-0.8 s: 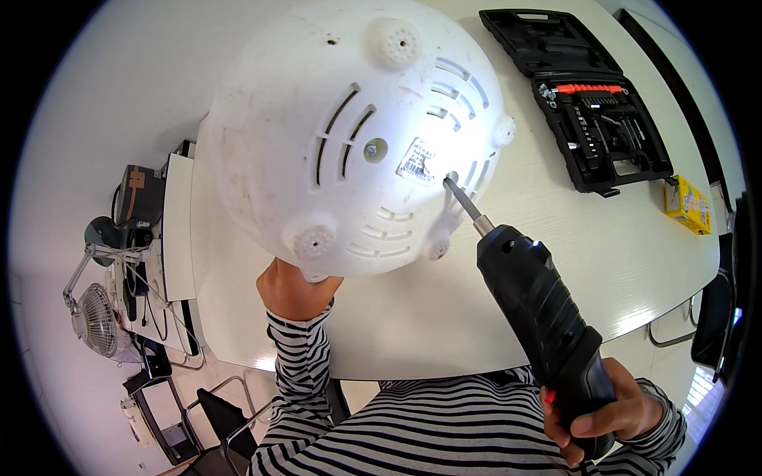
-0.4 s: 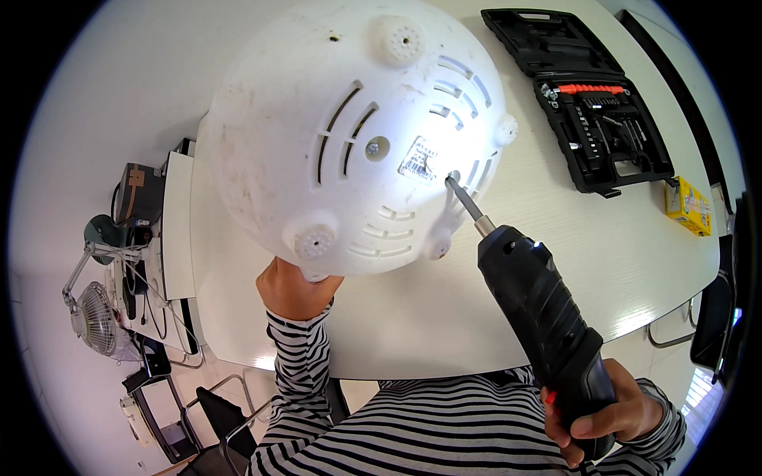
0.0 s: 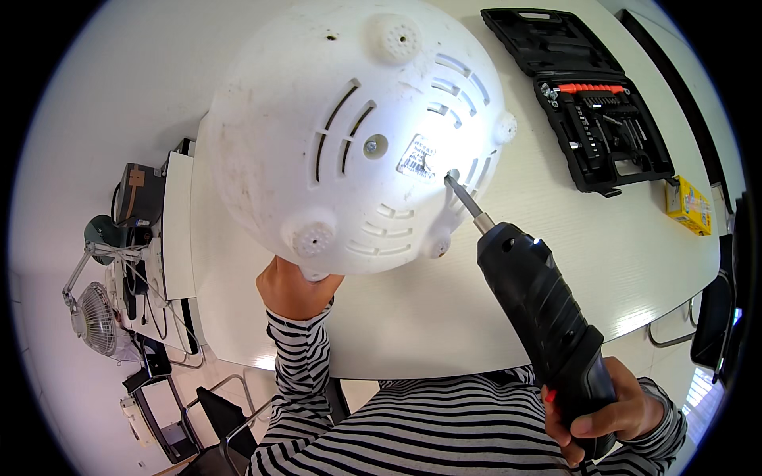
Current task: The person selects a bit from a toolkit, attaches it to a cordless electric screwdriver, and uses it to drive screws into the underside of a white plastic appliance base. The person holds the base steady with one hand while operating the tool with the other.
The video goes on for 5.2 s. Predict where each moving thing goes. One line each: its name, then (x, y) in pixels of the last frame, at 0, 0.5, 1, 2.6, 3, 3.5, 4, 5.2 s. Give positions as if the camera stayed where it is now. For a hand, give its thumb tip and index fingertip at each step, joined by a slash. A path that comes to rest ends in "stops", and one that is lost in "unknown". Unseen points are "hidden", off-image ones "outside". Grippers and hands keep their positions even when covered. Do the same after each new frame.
black electric screwdriver: (543, 319) (545, 319) (558, 319) (560, 319) (558, 316) (556, 313) (555, 311) (553, 308)
right hand: (576, 432)/(548, 395) (578, 433)/(552, 395) (592, 432)/(574, 397) (591, 429)/(577, 400) (590, 427)/(576, 396) (589, 425)/(574, 393) stops

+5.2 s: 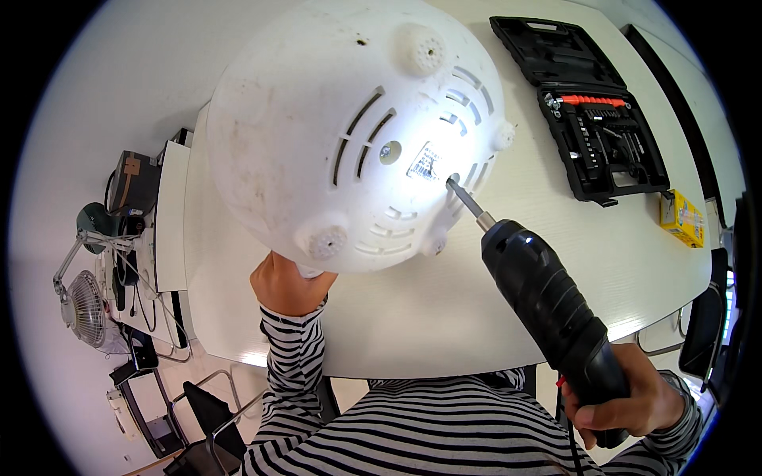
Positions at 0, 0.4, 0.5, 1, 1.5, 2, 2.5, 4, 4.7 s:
white round plastic appliance base: (358, 133) (358, 134) (358, 134) (356, 134) (355, 139) (357, 129) (360, 123) (343, 134) (362, 138)
black electric screwdriver: (549, 312) (548, 312) (548, 310) (548, 310) (561, 323) (606, 276) (571, 225) hidden hidden
right hand: (582, 425)/(566, 392) (581, 424)/(568, 392) (581, 424)/(567, 392) (580, 422)/(566, 388) (587, 436)/(576, 387) (595, 376)/(600, 319) (579, 295)/(564, 256) (543, 213)/(536, 188) (540, 217)/(534, 184)

